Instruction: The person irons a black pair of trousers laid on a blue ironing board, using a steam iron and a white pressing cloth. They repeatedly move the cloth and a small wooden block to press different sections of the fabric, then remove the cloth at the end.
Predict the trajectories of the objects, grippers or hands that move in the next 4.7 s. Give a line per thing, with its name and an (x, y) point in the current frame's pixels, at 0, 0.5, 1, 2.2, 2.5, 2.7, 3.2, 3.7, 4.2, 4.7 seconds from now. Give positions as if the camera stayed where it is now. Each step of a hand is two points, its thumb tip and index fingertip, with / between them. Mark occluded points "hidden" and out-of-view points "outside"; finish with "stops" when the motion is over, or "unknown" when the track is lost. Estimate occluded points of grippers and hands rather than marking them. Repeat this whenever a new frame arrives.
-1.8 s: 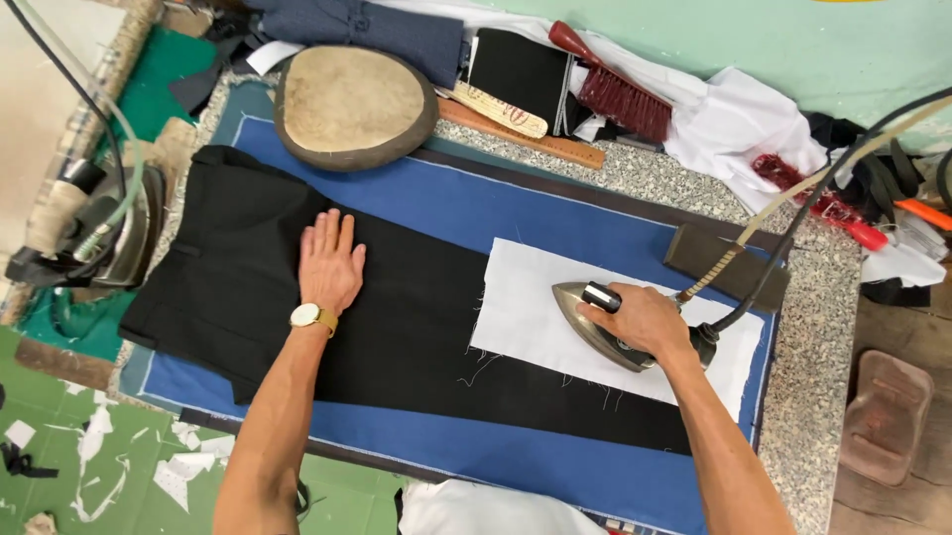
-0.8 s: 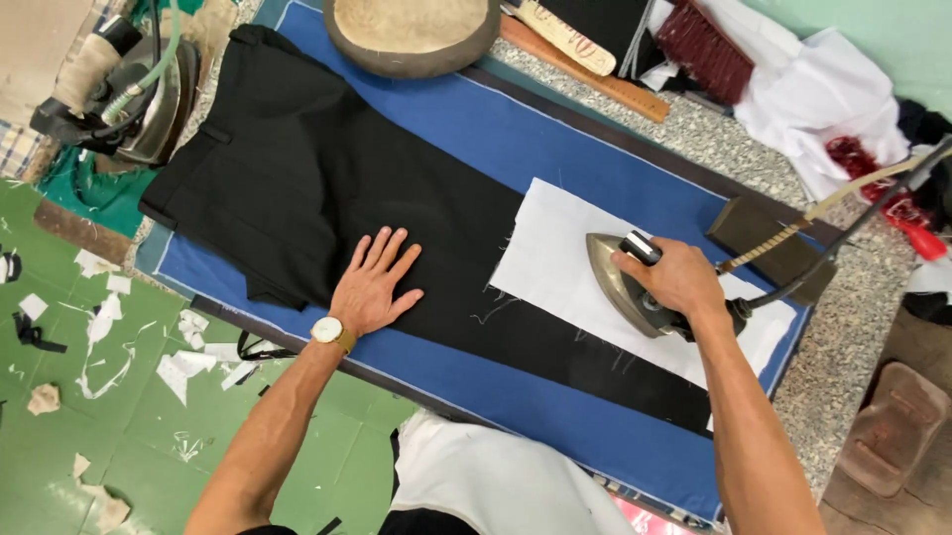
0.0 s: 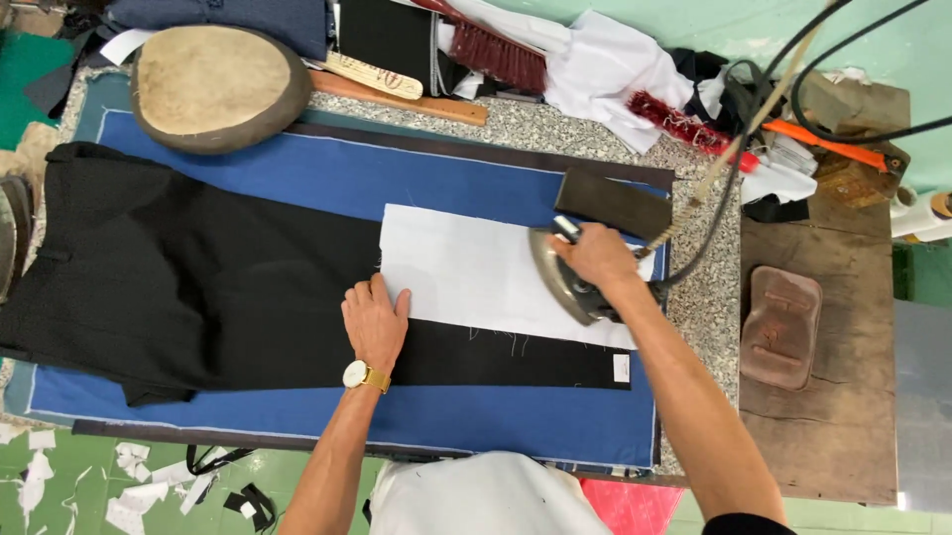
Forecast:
steam iron with black handle: (583, 276) (657, 285) (526, 288) (638, 288) (611, 287) (537, 291) (422, 269) (541, 283) (641, 284) (550, 288)
left hand: (407, 292)/(378, 278) (405, 296)/(380, 277) (356, 325)/(339, 310) (353, 324)/(339, 307) stops
right hand: (543, 246)/(567, 257) (624, 248)/(655, 268) (469, 287)/(499, 285) (616, 238)/(639, 266) (565, 280)/(597, 286) (486, 296)/(520, 297) (362, 231)/(400, 245) (500, 244)/(525, 258) (621, 232)/(638, 258) (504, 285)/(529, 286)

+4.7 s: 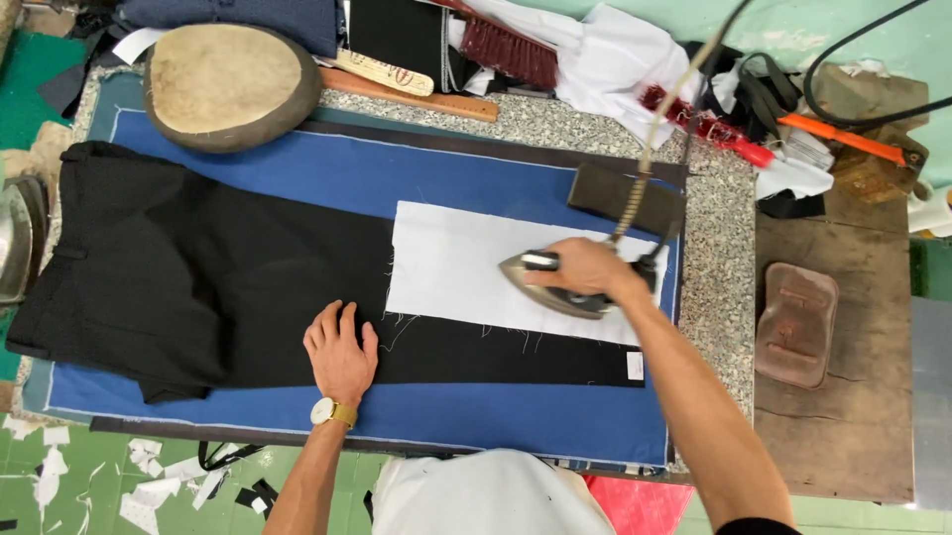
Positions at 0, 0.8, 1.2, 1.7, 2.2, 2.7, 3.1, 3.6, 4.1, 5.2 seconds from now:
steam iron with black handle: (568, 282) (458, 279) (562, 286) (661, 285) (597, 288) (435, 283) (462, 283) (631, 293) (653, 291) (458, 282)
right hand: (522, 280)/(547, 280) (406, 239)/(435, 254) (523, 244)/(547, 258) (644, 231)/(663, 257) (554, 279)/(582, 285) (372, 255)/(410, 265) (417, 243)/(445, 257) (607, 245)/(621, 273) (632, 251)/(652, 276) (403, 253)/(435, 262)

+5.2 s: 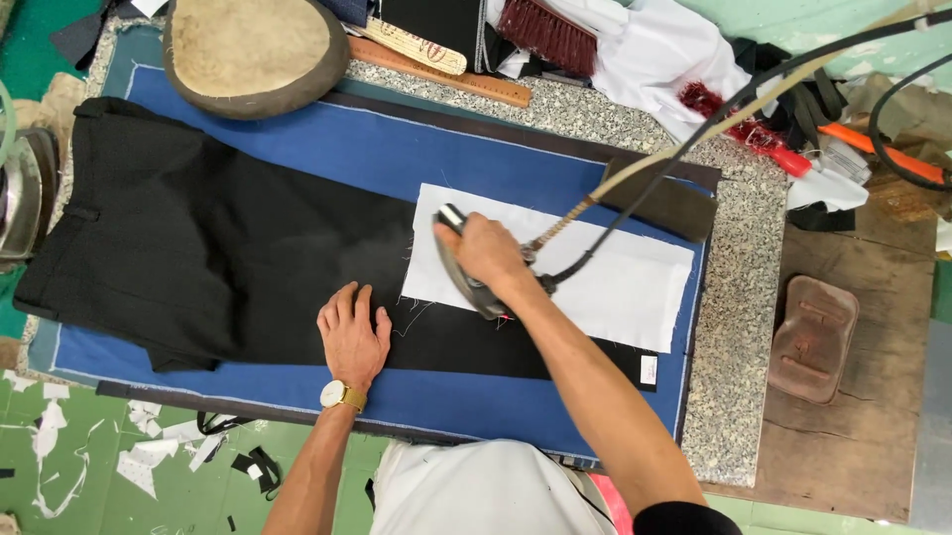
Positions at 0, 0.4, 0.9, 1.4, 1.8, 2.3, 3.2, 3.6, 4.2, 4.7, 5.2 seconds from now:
steam iron with black handle: (483, 270) (616, 283) (667, 290) (530, 272) (453, 258) (535, 273) (612, 290) (511, 272) (541, 272) (640, 287) (587, 294)
left hand: (381, 307)/(369, 287) (382, 308)/(369, 288) (381, 309)/(370, 288) (378, 307)/(365, 286) (378, 309)/(364, 286) (380, 309)/(367, 287) (492, 367)/(502, 364) (451, 389)/(475, 365) (421, 411)/(440, 378) stops
right hand: (431, 236)/(461, 247) (586, 239)/(611, 250) (655, 243)/(671, 271) (495, 236)/(524, 253) (401, 225)/(442, 235) (495, 235)/(527, 253) (583, 244)/(606, 274) (475, 232)/(509, 255) (505, 235)/(540, 261) (619, 235)/(657, 278) (550, 267)/(578, 283)

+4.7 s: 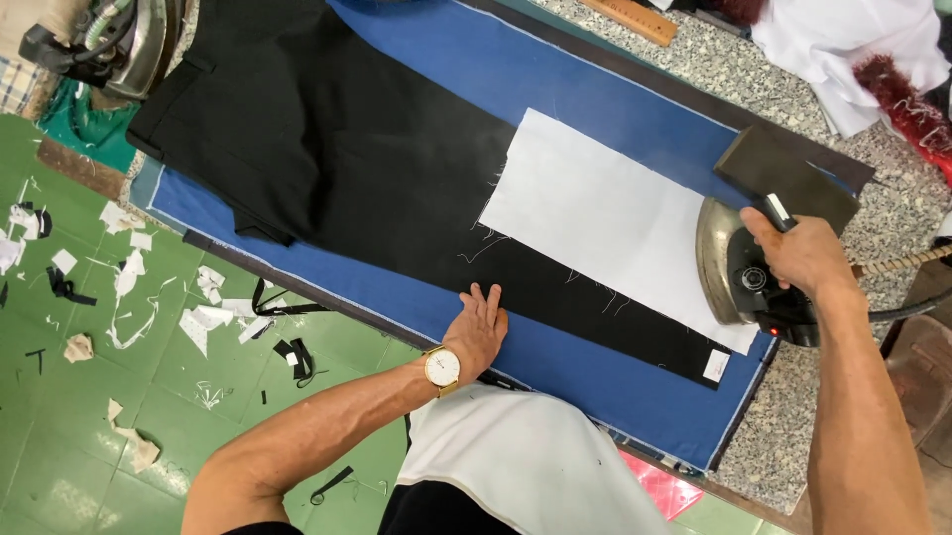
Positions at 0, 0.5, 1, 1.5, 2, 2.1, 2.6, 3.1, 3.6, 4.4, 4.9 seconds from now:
steam iron with black handle: (751, 272) (690, 264) (558, 221) (629, 248) (734, 283) (732, 281) (609, 242) (544, 202) (709, 269) (740, 280) (573, 215)
left hand: (479, 341)/(502, 312) (476, 342)/(504, 314) (470, 340)/(499, 317) (470, 338)/(500, 314) (461, 352)/(502, 314) (464, 350)/(503, 313) (462, 379)/(502, 314) (461, 376)/(498, 315) (464, 382)/(500, 315) stops
right hand: (745, 209)/(775, 266) (658, 224)/(680, 250) (515, 189)/(547, 211) (594, 210)/(625, 242) (719, 227)/(747, 261) (716, 228)/(746, 256) (568, 193)/(592, 224) (510, 137)/(531, 170) (699, 211)/(701, 242) (711, 236)/(724, 260) (516, 173)/(555, 201)

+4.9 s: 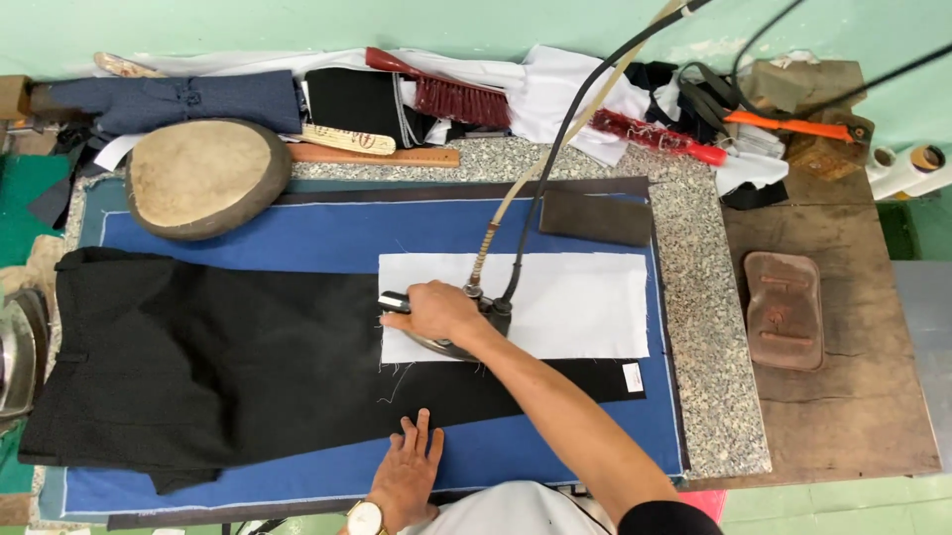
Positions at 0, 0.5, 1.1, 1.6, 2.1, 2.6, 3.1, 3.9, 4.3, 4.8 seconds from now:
steam iron with black handle: (443, 325) (475, 323) (636, 303) (594, 310) (421, 325) (476, 326) (632, 300) (635, 294) (628, 296) (614, 298)
dark wooden block: (595, 217) (595, 217) (595, 217) (595, 217) (595, 217) (595, 217) (595, 217) (548, 199) (523, 304) (397, 299)
left hand: (438, 512)/(440, 433) (438, 514)/(439, 434) (439, 512)/(441, 428) (438, 509)/(440, 429) (438, 508)/(438, 432) (438, 508)/(439, 432) (498, 354)/(498, 324) (539, 238)/(533, 192) (532, 347)/(520, 306) (421, 328)/(394, 298)
right hand: (380, 318)/(424, 321) (416, 305)/(450, 318) (609, 259)/(629, 288) (551, 290)/(585, 297) (363, 298)/(399, 306) (424, 295)/(448, 306) (609, 257)/(631, 264) (612, 253)/(631, 264) (599, 251)/(624, 259) (582, 256)/(601, 263)

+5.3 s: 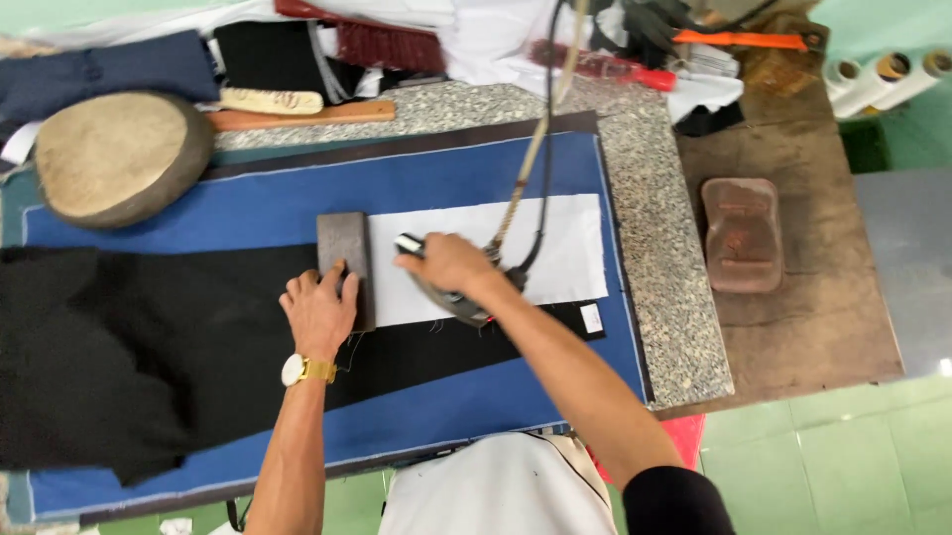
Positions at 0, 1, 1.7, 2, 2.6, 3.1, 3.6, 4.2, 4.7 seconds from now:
steam iron with black handle: (454, 282) (599, 242) (473, 273) (427, 276) (541, 257) (587, 252) (440, 280) (456, 274) (593, 246)
left hand: (354, 280)/(340, 266) (370, 287)/(341, 264) (356, 284)/(340, 268) (357, 286)/(339, 265) (374, 290)/(336, 265) (364, 277)/(339, 264) (359, 275)/(339, 265) (372, 287)/(336, 264) (370, 291)/(335, 264)
right hand: (390, 267)/(425, 267) (574, 193)/(600, 194) (411, 259)/(446, 265) (366, 248)/(403, 253) (495, 224)/(525, 234) (554, 204)/(578, 221) (380, 250)/(415, 251) (406, 242)/(436, 247) (566, 199)/(588, 208)

